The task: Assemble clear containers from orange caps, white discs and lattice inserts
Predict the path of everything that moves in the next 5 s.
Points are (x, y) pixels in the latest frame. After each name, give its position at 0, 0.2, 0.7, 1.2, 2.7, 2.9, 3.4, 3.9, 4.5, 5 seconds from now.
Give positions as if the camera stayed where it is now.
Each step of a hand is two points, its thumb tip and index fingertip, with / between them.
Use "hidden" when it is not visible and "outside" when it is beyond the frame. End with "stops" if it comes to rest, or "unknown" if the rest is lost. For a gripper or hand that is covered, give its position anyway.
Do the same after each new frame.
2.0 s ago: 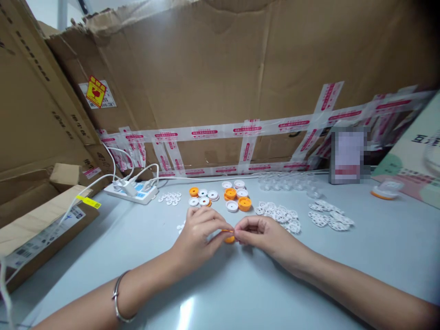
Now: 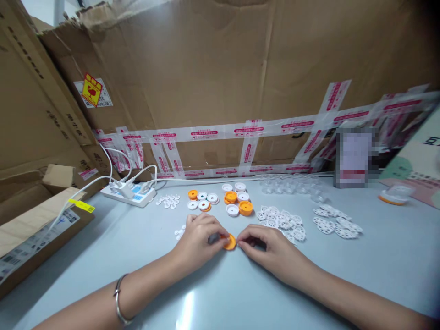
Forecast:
small white gear: hidden hidden hidden hidden hidden hidden hidden hidden (190, 225) (225, 242)
left hand: (228, 239)/(229, 242) (228, 240)/(229, 242) (228, 241)/(230, 243) (215, 251)/(231, 247) (222, 252)/(231, 254) (223, 253)/(230, 252) (194, 208)/(187, 222) (188, 218)/(189, 222) (186, 224)/(190, 227) (221, 244)/(226, 248)
right hand: (243, 243)/(235, 249) (242, 243)/(234, 248) (241, 244)/(235, 250) (243, 248)/(226, 244) (236, 248)/(226, 251) (235, 248)/(227, 252) (236, 247)/(227, 248) (237, 250)/(227, 244) (236, 250)/(226, 238) (235, 250)/(224, 242)

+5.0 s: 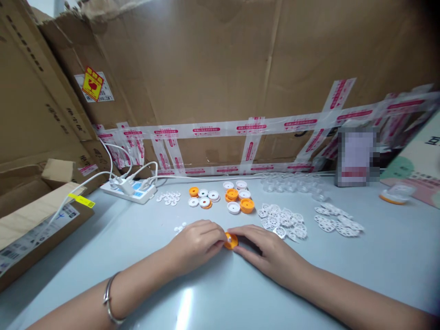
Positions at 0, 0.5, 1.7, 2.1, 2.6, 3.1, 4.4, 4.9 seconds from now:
small white gear: hidden hidden hidden hidden (178, 229) (183, 222) (233, 241) (233, 241)
left hand: (223, 240)/(228, 245) (224, 242)/(230, 246) (222, 250)/(232, 251) (217, 237)/(228, 238) (174, 230)/(178, 228) (181, 225)/(185, 231) (225, 245)/(233, 247) (224, 244)/(233, 248)
right hand: (237, 246)/(226, 238) (237, 246)/(227, 239) (236, 247)/(229, 240) (236, 247)/(229, 240) (237, 246)/(229, 239) (240, 241)/(234, 232) (242, 243)/(232, 245) (243, 245)/(233, 246)

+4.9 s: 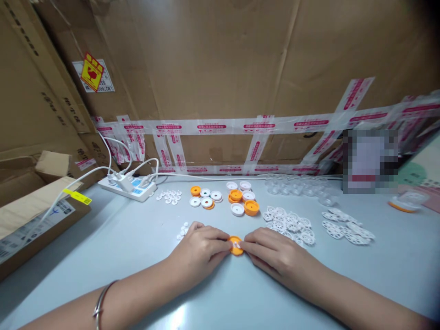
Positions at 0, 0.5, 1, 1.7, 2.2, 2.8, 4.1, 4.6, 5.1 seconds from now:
orange cap: (236, 246) (236, 246) (236, 246) (237, 252) (239, 246) (239, 248) (241, 241) stops
thin orange disc: (236, 245) (236, 245) (236, 245) (237, 252) (239, 245) (238, 248) (241, 241) (243, 239) (244, 239)
small white gear: (233, 245) (233, 245) (233, 245) (233, 252) (234, 245) (234, 247) (236, 240) (239, 238) (240, 237)
small white gear: (238, 246) (238, 246) (240, 246) (241, 254) (243, 248) (244, 248) (246, 242) stops
white round housing: (232, 185) (232, 185) (232, 185) (232, 185) (232, 185) (232, 185) (225, 223) (230, 233) (231, 232)
left hand: (228, 249)/(237, 252) (229, 248)/(237, 252) (227, 246)/(237, 246) (235, 262)/(236, 246) (235, 256)/(235, 240) (232, 209)/(235, 201) (229, 233)/(229, 216) (234, 237)/(237, 225) (234, 243)/(237, 221)
right hand: (250, 250)/(238, 251) (250, 250)/(239, 251) (250, 247)/(238, 241) (242, 261)/(237, 247) (239, 258)/(240, 238) (238, 259)/(234, 240) (242, 252)/(236, 233) (243, 252)/(241, 234) (244, 252)/(243, 234)

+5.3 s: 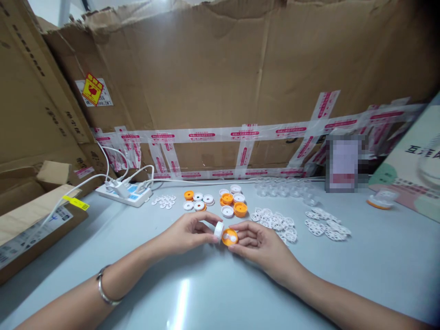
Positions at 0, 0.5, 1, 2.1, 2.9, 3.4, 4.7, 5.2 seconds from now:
orange cap: (230, 238) (230, 240) (232, 240) (232, 245) (223, 247) (225, 253) stops
white round housing: (219, 232) (223, 236) (225, 238) (226, 245) (221, 244) (224, 250) stops
white lattice insert: hidden hidden hidden hidden hidden hidden (266, 218) (234, 236)
left hand: (220, 240)/(223, 224) (222, 245)/(226, 230) (223, 246)/(232, 233) (224, 251)/(236, 239) (225, 255)/(231, 240) (231, 269)/(231, 230) (203, 219)/(209, 222) (233, 250)/(237, 233)
right hand: (228, 248)/(229, 233) (226, 249)/(227, 236) (226, 251)/(225, 237) (226, 257)/(224, 246) (228, 253)/(232, 234) (231, 251)/(233, 240) (265, 217)/(268, 223) (232, 233)/(239, 242)

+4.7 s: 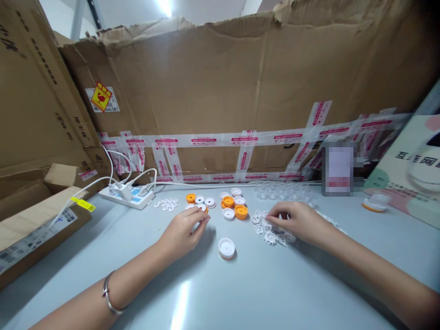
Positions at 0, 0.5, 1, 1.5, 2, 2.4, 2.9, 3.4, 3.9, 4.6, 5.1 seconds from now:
white lattice insert: (267, 220) (236, 236) (236, 243) (220, 229) (221, 230) (222, 232) (224, 238) (223, 231) (228, 237) (229, 242) (231, 247)
white lattice insert: hidden hidden hidden (308, 214) (289, 195) (247, 223) (248, 244) (235, 232) (235, 238) (237, 242) (238, 246)
left hand: (206, 220)/(212, 223) (236, 249)/(239, 233) (236, 251)/(239, 240) (221, 236)/(220, 228) (222, 238)/(221, 229) (223, 238)/(224, 226) (228, 246)/(228, 226) (223, 231)/(224, 225) (228, 242)/(232, 233) (232, 249)/(236, 236) (235, 252)/(240, 243)
right hand: (266, 218)/(268, 225) (235, 232)/(242, 241) (233, 237)/(237, 246) (312, 211)/(306, 213) (285, 196)/(287, 199) (246, 227)/(247, 222) (269, 250)/(252, 246) (249, 240)/(243, 245) (238, 241)/(241, 243) (237, 246)/(241, 236) (233, 248)/(238, 238)

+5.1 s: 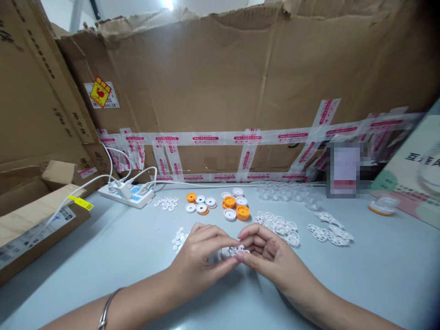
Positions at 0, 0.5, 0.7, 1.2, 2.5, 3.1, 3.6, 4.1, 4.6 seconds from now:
white lattice insert: (234, 250) (230, 252) (233, 242) (234, 248) (219, 233) (223, 235) (229, 243) (231, 249) (232, 248)
left hand: (237, 257)/(243, 246) (237, 258)/(244, 248) (231, 247)/(235, 248) (230, 244)/(238, 247) (219, 237)/(217, 237) (224, 239)/(225, 233) (232, 251)/(234, 240) (230, 253)/(238, 245) (232, 255)/(238, 244)
right hand: (236, 252)/(241, 241) (241, 249)/(244, 243) (238, 247)/(236, 243) (232, 257)/(236, 265) (238, 247)/(232, 248) (237, 246)/(236, 246) (238, 251)/(233, 251) (239, 253)/(230, 249) (237, 253)/(231, 246)

